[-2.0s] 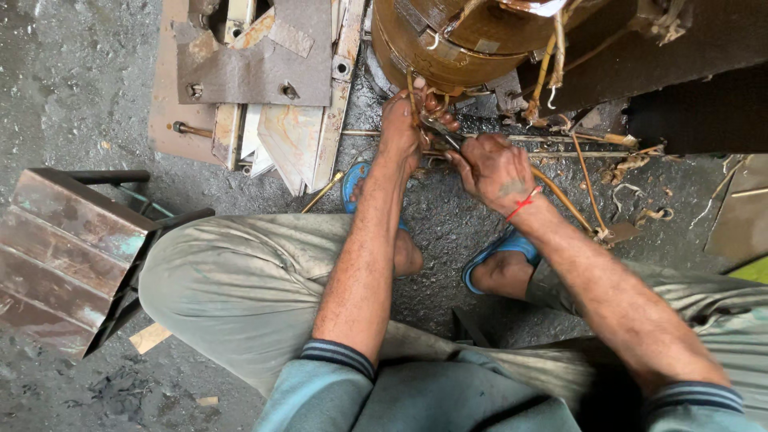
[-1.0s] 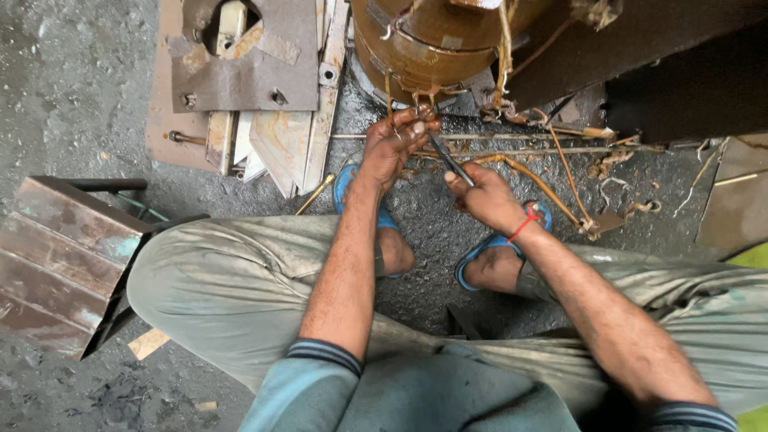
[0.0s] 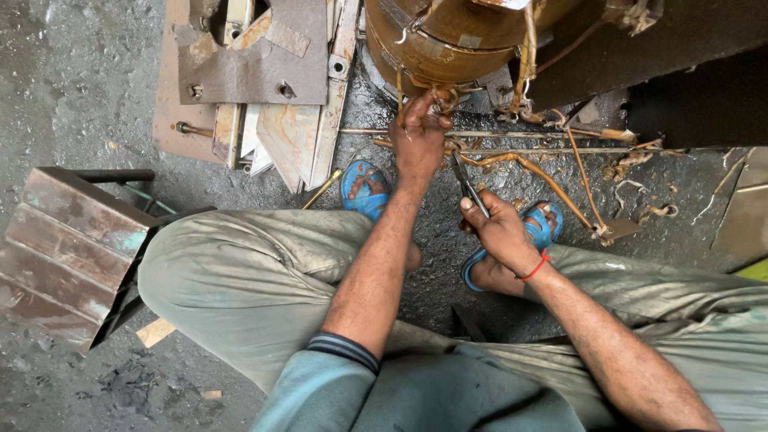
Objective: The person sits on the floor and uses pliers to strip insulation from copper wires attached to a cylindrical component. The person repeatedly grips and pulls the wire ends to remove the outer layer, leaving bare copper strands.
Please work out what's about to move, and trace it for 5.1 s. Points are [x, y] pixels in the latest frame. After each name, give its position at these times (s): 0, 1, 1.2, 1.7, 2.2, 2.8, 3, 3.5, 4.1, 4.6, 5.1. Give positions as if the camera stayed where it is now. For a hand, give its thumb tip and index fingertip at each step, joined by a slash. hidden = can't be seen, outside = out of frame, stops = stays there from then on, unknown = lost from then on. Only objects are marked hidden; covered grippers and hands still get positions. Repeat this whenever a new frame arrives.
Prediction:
metal cutting pliers: [468, 187] [467, 187] [468, 185] [464, 187] [455, 193] [438, 135] [436, 130] [436, 137] [454, 127] [466, 111] [446, 136]
paper-insulated copper wire leads: [437, 98] [421, 97] [423, 96] [425, 103] [428, 100] [437, 89] [437, 90] [442, 95] [433, 89] [433, 84] [423, 90]
left hand: [431, 117]/[443, 97] [422, 110]/[415, 88] [411, 103]/[414, 89] [412, 99]/[419, 98] [427, 107]/[425, 114] [411, 85]/[427, 71] [425, 99]/[430, 72] [436, 111]/[435, 79] [445, 115]/[429, 79] [447, 109]/[421, 74] [448, 111]/[420, 73]
right hand: [462, 205]/[463, 217] [460, 201]/[465, 215] [462, 202]/[466, 215] [459, 200]/[464, 215] [449, 203]/[446, 214] [442, 160]/[431, 163] [432, 149]/[424, 157] [450, 142]/[434, 163] [477, 129]/[470, 159] [497, 157]/[497, 98] [459, 154]/[443, 171]

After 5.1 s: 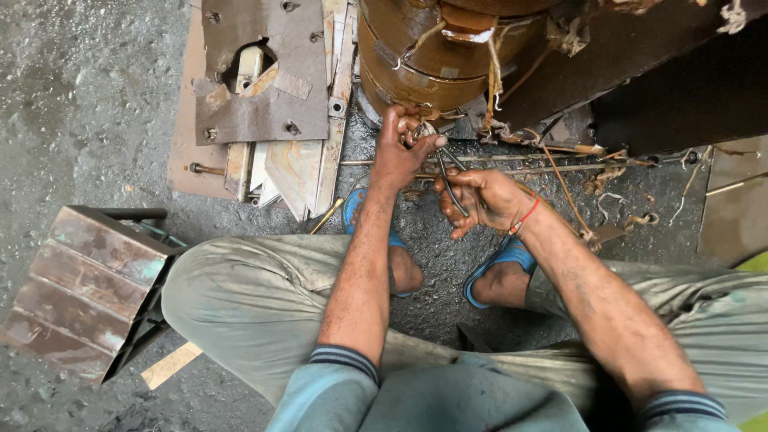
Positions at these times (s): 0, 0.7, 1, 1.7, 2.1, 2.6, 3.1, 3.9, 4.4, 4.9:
metal cutting pliers: [442, 160] [470, 204] [462, 217] [453, 224] [453, 225] [462, 219] [456, 209] [452, 173] [456, 165] [481, 171]
paper-insulated copper wire leads: [419, 122] [420, 127] [417, 130] [421, 135] [419, 139] [430, 130] [430, 133] [445, 125] stops
left hand: [442, 139]/[416, 108] [412, 125]/[413, 108] [406, 122]/[410, 117] [407, 137]/[413, 133] [409, 144]/[419, 133] [408, 148]/[414, 130] [420, 138]/[423, 127] [436, 131]/[445, 125] [447, 132]/[442, 130] [443, 126]/[439, 130]
right hand: [454, 174]/[442, 191] [474, 243]/[455, 224] [466, 251]/[451, 234] [458, 252]/[445, 235] [458, 253]/[445, 237] [460, 246]/[457, 229] [464, 223]/[470, 238] [461, 192]/[458, 208] [470, 175]/[472, 204] [490, 182]/[500, 203]

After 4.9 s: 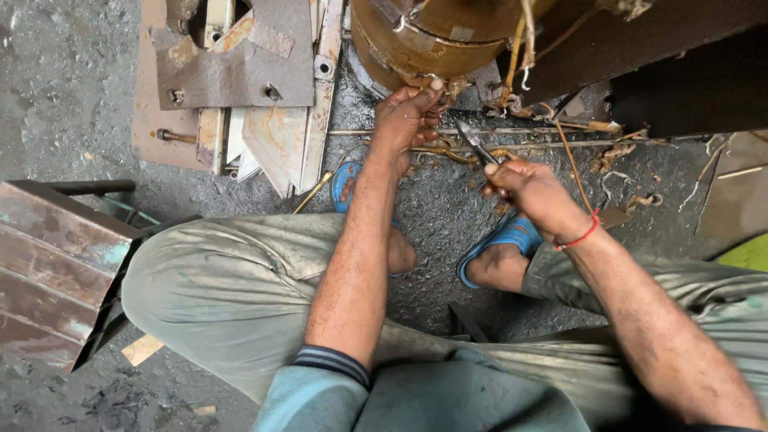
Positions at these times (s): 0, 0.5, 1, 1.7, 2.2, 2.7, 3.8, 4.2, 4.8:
metal cutting pliers: [479, 149] [451, 161] [448, 157] [440, 152] [442, 153] [455, 142] [446, 154] [452, 160] [465, 174]
right hand: [489, 162]/[498, 186] [475, 172]/[482, 210] [461, 174]/[472, 207] [457, 160]/[466, 194] [457, 159]/[448, 184] [470, 152]/[478, 177] [468, 161]/[470, 199] [467, 164]/[468, 197] [489, 184]/[481, 213]

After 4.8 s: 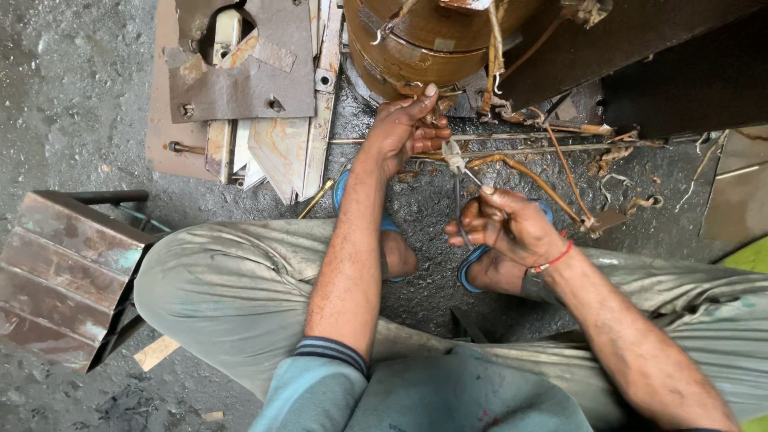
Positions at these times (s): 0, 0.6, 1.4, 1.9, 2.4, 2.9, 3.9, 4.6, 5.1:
metal cutting pliers: [461, 175] [440, 155] [439, 154] [440, 163] [465, 176] [442, 151] [443, 146] [477, 186] [442, 149]
left hand: [431, 94]/[439, 106] [424, 91]/[435, 101] [425, 92]/[435, 99] [428, 114]/[427, 113] [422, 107]/[431, 110] [418, 106]/[428, 105] [422, 104]/[435, 102] [428, 112]/[432, 116] [422, 109]/[423, 114]
right hand: [484, 184]/[477, 212] [466, 166]/[467, 204] [464, 164]/[461, 200] [457, 177]/[462, 202] [473, 189]/[465, 209] [466, 161]/[464, 200] [468, 160]/[461, 195] [474, 198]/[484, 212] [466, 163]/[467, 201]

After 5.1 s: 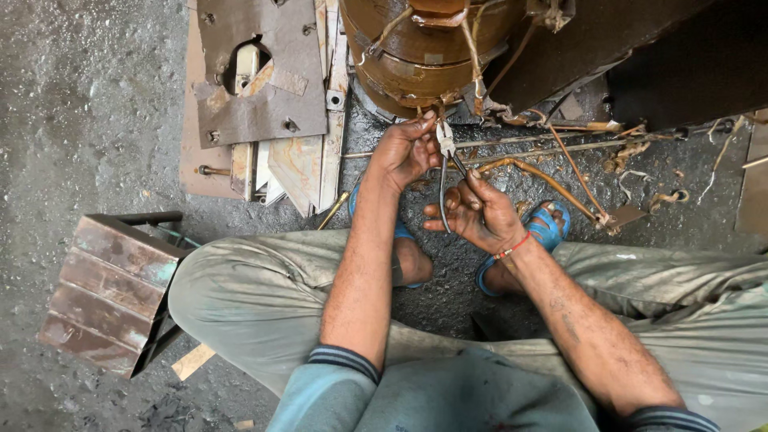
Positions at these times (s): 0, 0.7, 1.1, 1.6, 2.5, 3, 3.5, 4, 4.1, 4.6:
metal cutting pliers: [450, 158] [447, 156] [451, 160] [450, 154] [449, 154] [469, 149] [470, 171] [472, 214] [470, 232] [468, 226]
paper-insulated copper wire leads: [433, 115] [430, 115] [431, 114] [434, 113] [431, 111] [427, 110] [431, 115] [395, 111] [390, 108] [423, 114]
left hand: [430, 122]/[431, 126] [428, 119]/[431, 119] [431, 118]/[433, 120] [433, 115]/[433, 120] [430, 114]/[432, 117] [437, 119]/[433, 121] [434, 117]/[443, 123] [384, 117]/[384, 145] [380, 118]/[384, 149] [428, 124]/[438, 122]
right hand: [475, 170]/[479, 207] [477, 166]/[482, 200] [479, 163]/[483, 198] [474, 163]/[479, 197] [471, 163]/[473, 196] [492, 175]/[499, 171] [495, 179]/[488, 204] [480, 225]/[478, 245] [478, 248]/[478, 269] [470, 247]/[474, 268]

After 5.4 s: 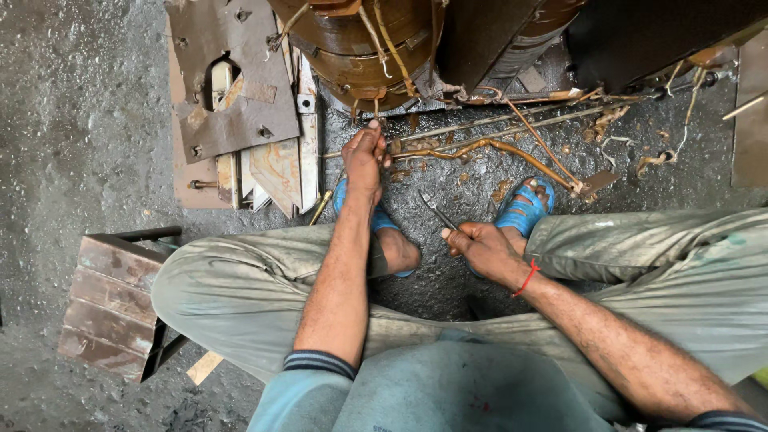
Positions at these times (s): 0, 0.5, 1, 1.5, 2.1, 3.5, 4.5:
metal cutting pliers: [440, 216] [441, 216] [452, 210] stops
left hand: [375, 125]/[383, 140] [390, 140]/[391, 157] [373, 128]/[392, 120] [375, 134]/[375, 131] [382, 133]/[393, 129] [386, 147]/[385, 150] [360, 119]/[376, 109]
right hand: [445, 234]/[454, 252] [446, 234]/[453, 252] [454, 224]/[461, 242] [450, 225]/[458, 243] [452, 220]/[458, 237] stops

